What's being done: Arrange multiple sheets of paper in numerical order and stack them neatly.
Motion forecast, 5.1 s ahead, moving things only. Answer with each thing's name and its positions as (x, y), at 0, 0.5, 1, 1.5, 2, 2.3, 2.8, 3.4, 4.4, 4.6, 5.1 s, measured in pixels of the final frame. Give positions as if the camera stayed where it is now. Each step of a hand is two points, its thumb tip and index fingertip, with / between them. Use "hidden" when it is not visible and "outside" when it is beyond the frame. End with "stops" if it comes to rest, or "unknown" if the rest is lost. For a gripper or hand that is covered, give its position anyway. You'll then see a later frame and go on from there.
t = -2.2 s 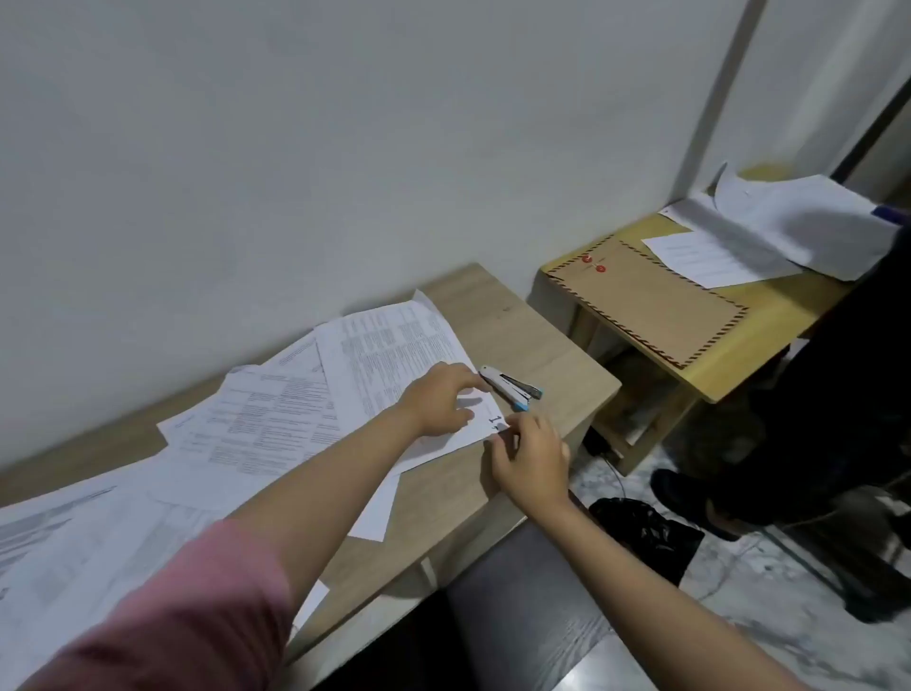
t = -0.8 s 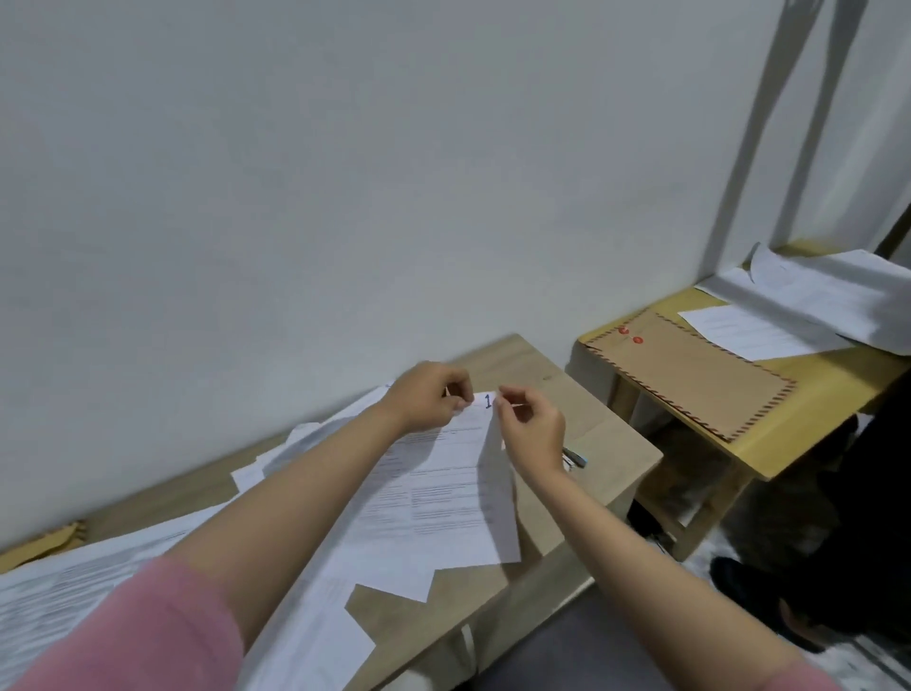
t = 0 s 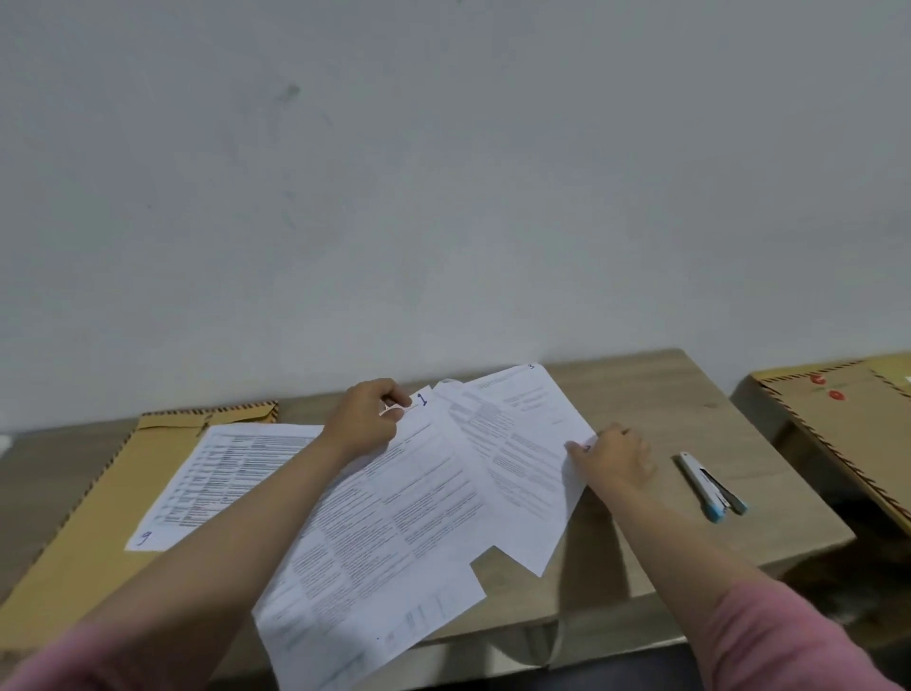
printed sheet numbered 1: (382, 524) (406, 527) (417, 537) (449, 522) (480, 460) (485, 453) (493, 485) (486, 529) (451, 528) (446, 526) (442, 532)
printed sheet numbered 2: (512, 470) (512, 470) (540, 475) (566, 438) (612, 491) (615, 489) hidden hidden hidden hidden hidden
left hand: (396, 411)/(407, 407) (432, 425)/(444, 417) (444, 432)/(459, 424) (486, 403)/(502, 395) (502, 350)/(522, 341) (506, 343)/(522, 336) (508, 358)/(532, 346) (504, 370)/(525, 355) (476, 386)/(491, 381) (463, 399)/(477, 388) (459, 408)/(469, 394)
right hand: (572, 443)/(607, 440) (585, 456)/(602, 462) (592, 456)/(598, 454) (588, 390)/(585, 377) (558, 338)/(557, 309) (554, 345)/(568, 320) (554, 351)/(561, 336) (543, 359)/(548, 348) (506, 379)/(506, 367) (541, 395)/(551, 391) (552, 426)/(563, 404)

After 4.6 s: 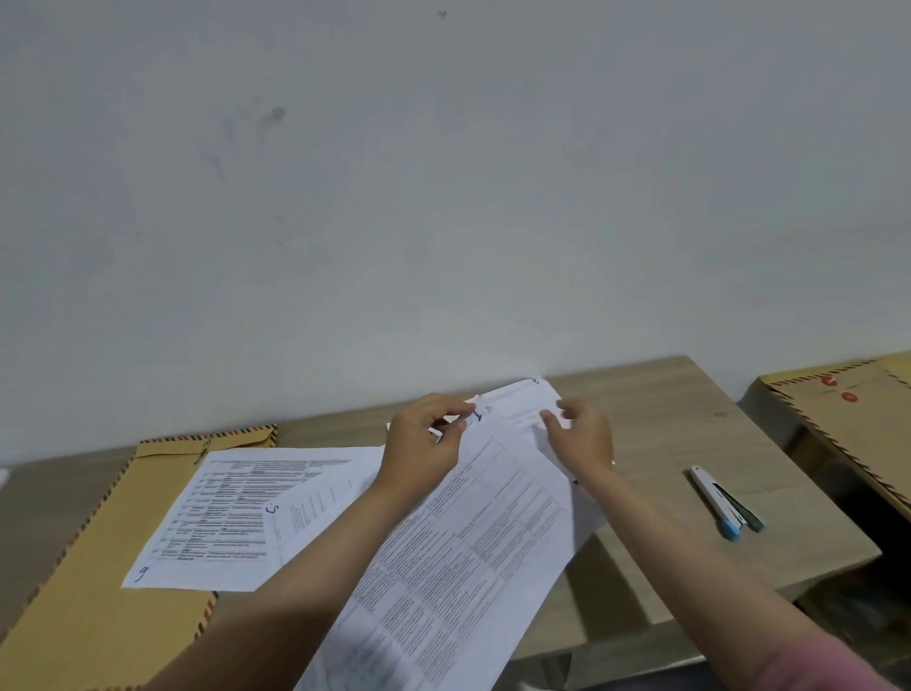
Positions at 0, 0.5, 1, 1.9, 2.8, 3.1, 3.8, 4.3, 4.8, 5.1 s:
printed sheet numbered 1: (448, 558) (446, 562) (478, 554) (504, 530) (501, 544) (502, 552) (515, 553) (504, 561) (491, 582) (481, 592)
printed sheet numbered 3: (520, 410) (526, 423) (551, 420) (542, 372) hidden hidden hidden hidden hidden hidden
left hand: (463, 422)/(477, 411) (460, 430)/(470, 416) (493, 426)/(506, 413) (510, 391)/(524, 385) (516, 397)/(524, 384) (513, 402)/(527, 387) (525, 407)/(533, 394) (515, 405)/(531, 399) (514, 411)/(536, 400) (493, 440)/(507, 419)
right hand: (544, 412)/(555, 407) (557, 442)/(568, 418) (579, 430)/(568, 404) (554, 396)/(555, 382) (555, 418)/(553, 395) (554, 422)/(553, 397) (572, 420)/(573, 398) (562, 416)/(564, 395) (554, 428)/(554, 398) (533, 431)/(534, 410)

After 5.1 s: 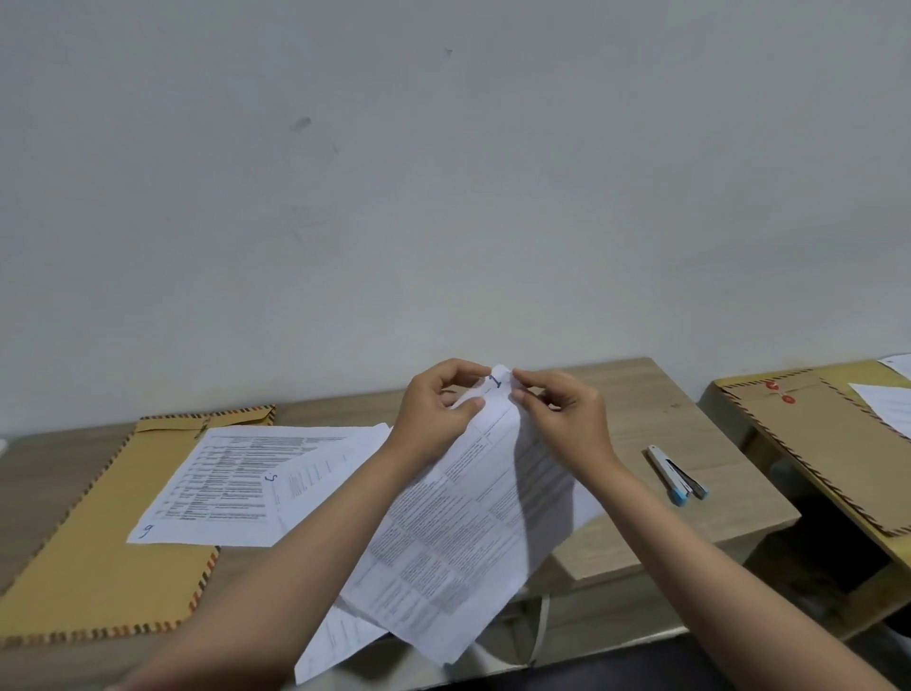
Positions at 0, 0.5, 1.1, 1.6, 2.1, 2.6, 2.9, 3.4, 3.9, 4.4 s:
printed sheet numbered 1: (467, 520) (390, 571) (336, 621) (334, 612) (266, 656) outside (273, 658) (354, 494) (415, 430) (429, 433)
printed sheet numbered 4: (379, 586) (379, 586) (405, 470) (424, 467) (420, 467) (429, 490) (425, 501) (407, 358) hidden hidden
left hand: (480, 399)/(492, 377) (398, 455)/(413, 429) (309, 517)/(327, 488) (318, 500)/(336, 472) (229, 557)/(256, 522) (205, 595)/(234, 554) (237, 562)/(263, 524) (308, 395)/(329, 361) (387, 339)/(401, 299) (401, 336)/(420, 293)
right hand: (514, 393)/(515, 372) (433, 439)/(431, 435) (430, 450)/(464, 432) (461, 454)/(498, 443) (333, 520)/(301, 510) (329, 525)/(315, 518) (329, 471)/(327, 467) (378, 311)/(380, 302) (438, 305)/(433, 288) (444, 310)/(442, 287)

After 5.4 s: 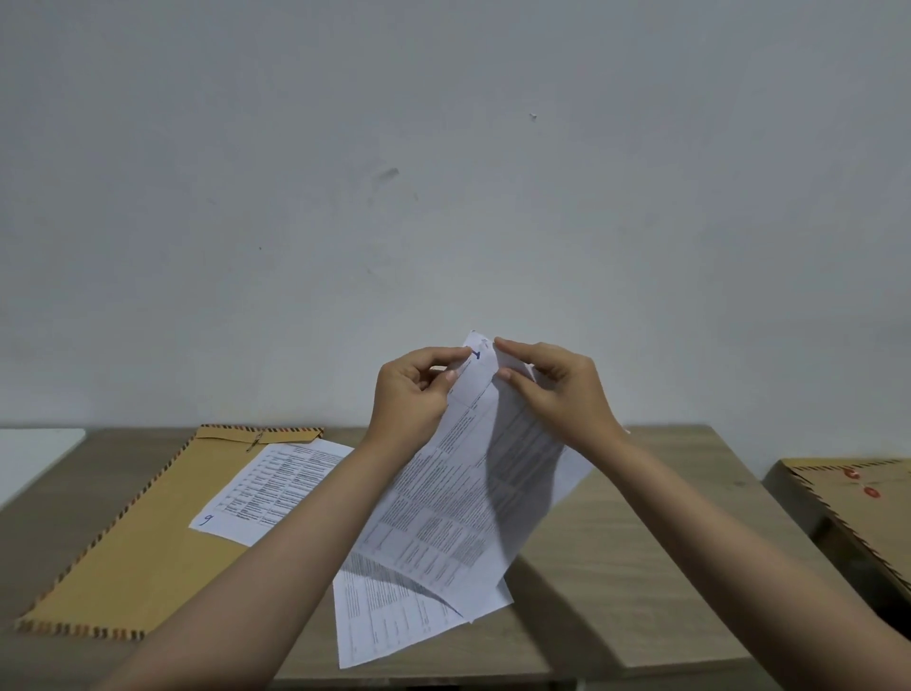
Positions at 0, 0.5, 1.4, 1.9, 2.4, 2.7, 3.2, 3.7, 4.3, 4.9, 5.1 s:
printed sheet numbered 1: (463, 487) (439, 482) (220, 644) (229, 637) (323, 541) (378, 520) (442, 532) (455, 565) (458, 560) (447, 563) (413, 571)
printed sheet numbered 5: (396, 606) (396, 606) (379, 544) (374, 534) (287, 389) (228, 376) hidden hidden hidden hidden hidden
left hand: (455, 371)/(472, 351) (433, 368)/(447, 347) (214, 546)/(232, 525) (240, 532)/(252, 509) (310, 425)/(321, 402) (354, 401)/(362, 370) (409, 403)/(419, 375) (427, 420)/(438, 396) (436, 421)/(443, 391) (434, 419)/(444, 399) (398, 429)/(404, 409)
right hand: (500, 370)/(497, 340) (474, 365)/(473, 335) (338, 501)/(339, 460) (363, 455)/(355, 457) (376, 358)/(369, 347) (418, 362)/(405, 348) (470, 397)/(463, 370) (485, 420)/(481, 403) (488, 419)/(482, 401) (478, 415)/(471, 391) (441, 419)/(433, 395)

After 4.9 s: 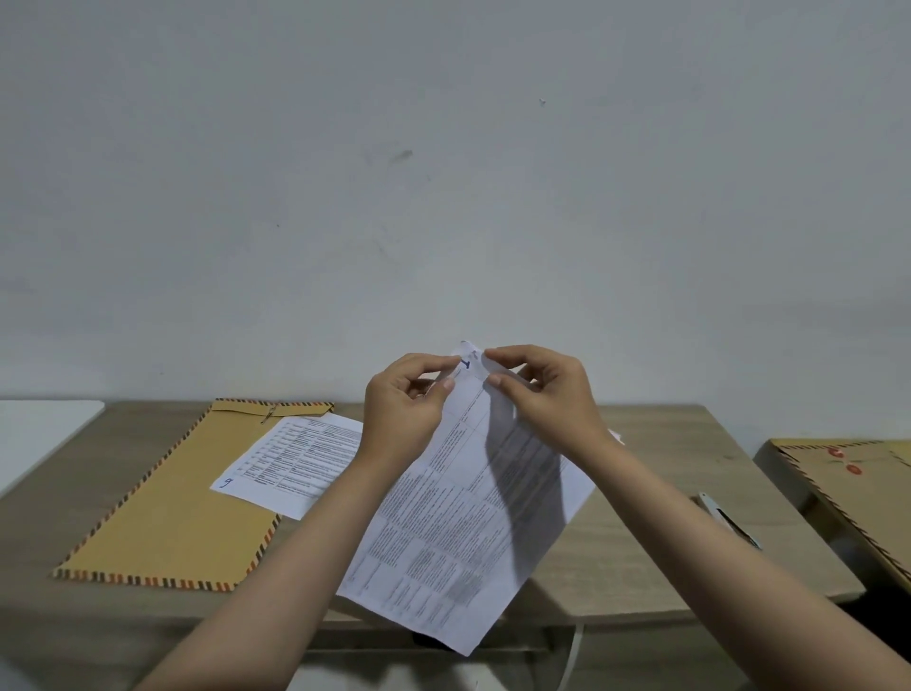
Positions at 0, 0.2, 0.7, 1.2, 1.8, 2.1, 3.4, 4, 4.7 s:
printed sheet numbered 1: (463, 506) (432, 512) (220, 618) (133, 594) (144, 578) (147, 578) (457, 462) (452, 459) (451, 456)
printed sheet numbered 6: (296, 463) (296, 463) (296, 463) (334, 472) (345, 478) (330, 484) (314, 489) hidden hidden
left hand: (451, 380)/(460, 361) (417, 388)/(424, 369) (183, 501)/(190, 481) (93, 524)/(100, 503) (125, 516)/(126, 496) (141, 490)/(147, 472) (432, 355)/(440, 332) (429, 351)/(441, 332) (424, 350)/(437, 326)
right hand: (491, 376)/(485, 354) (457, 380)/(450, 358) (234, 457)/(231, 449) (237, 486)/(223, 475) (241, 491)/(232, 474) (244, 441)/(232, 441) (481, 351)/(473, 317) (485, 343)/(480, 321) (483, 344)/(478, 321)

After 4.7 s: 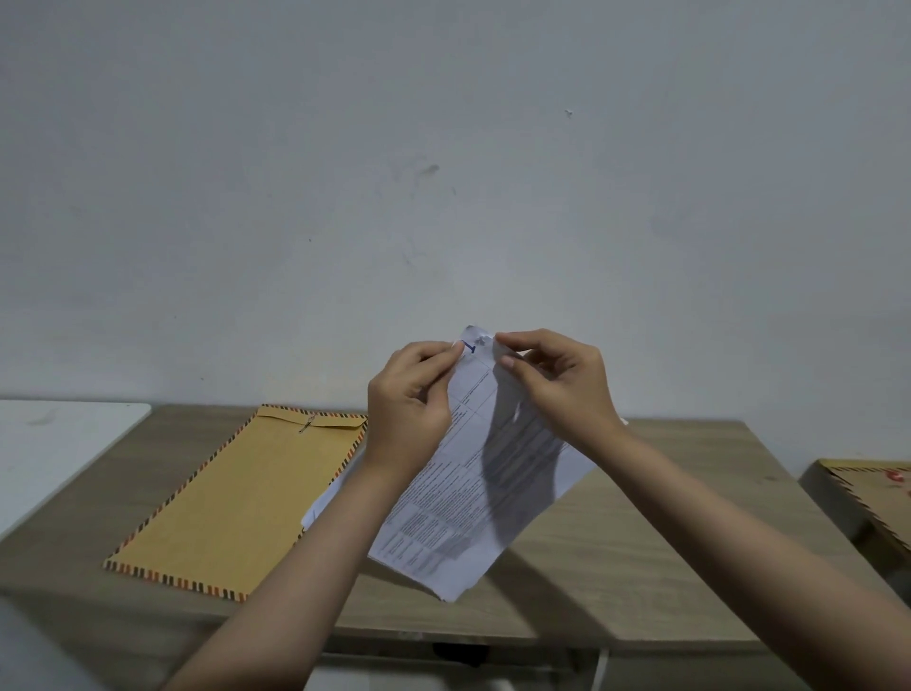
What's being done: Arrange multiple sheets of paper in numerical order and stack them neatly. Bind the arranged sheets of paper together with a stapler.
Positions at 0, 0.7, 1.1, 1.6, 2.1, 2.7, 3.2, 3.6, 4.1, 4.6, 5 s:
printed sheet numbered 1: (470, 470) (468, 474) (467, 468) (458, 485) (476, 523) (525, 588) (535, 602) (570, 584) stops
small blue and white stapler: hidden hidden hidden (779, 558) (779, 558) (763, 546) (774, 546) (722, 501) (731, 525) (732, 541) (719, 529)
left hand: (444, 364)/(457, 340) (447, 364)/(459, 337) (440, 358)/(462, 332) (432, 379)/(454, 341) (477, 399)/(503, 370) (569, 491)/(588, 485) (577, 505)/(596, 498) (612, 493)/(628, 485) (630, 504)/(651, 503) (632, 506)/(652, 508) (638, 508)/(658, 509)
right hand: (503, 358)/(498, 336) (500, 358)/(496, 334) (501, 350)/(506, 311) (501, 372)/(497, 342) (544, 389)/(552, 364) (746, 566)/(767, 563) (746, 544)/(787, 538) (692, 520)/(691, 488) (694, 552)/(685, 513) (701, 572)/(688, 532) (688, 553)/(681, 527)

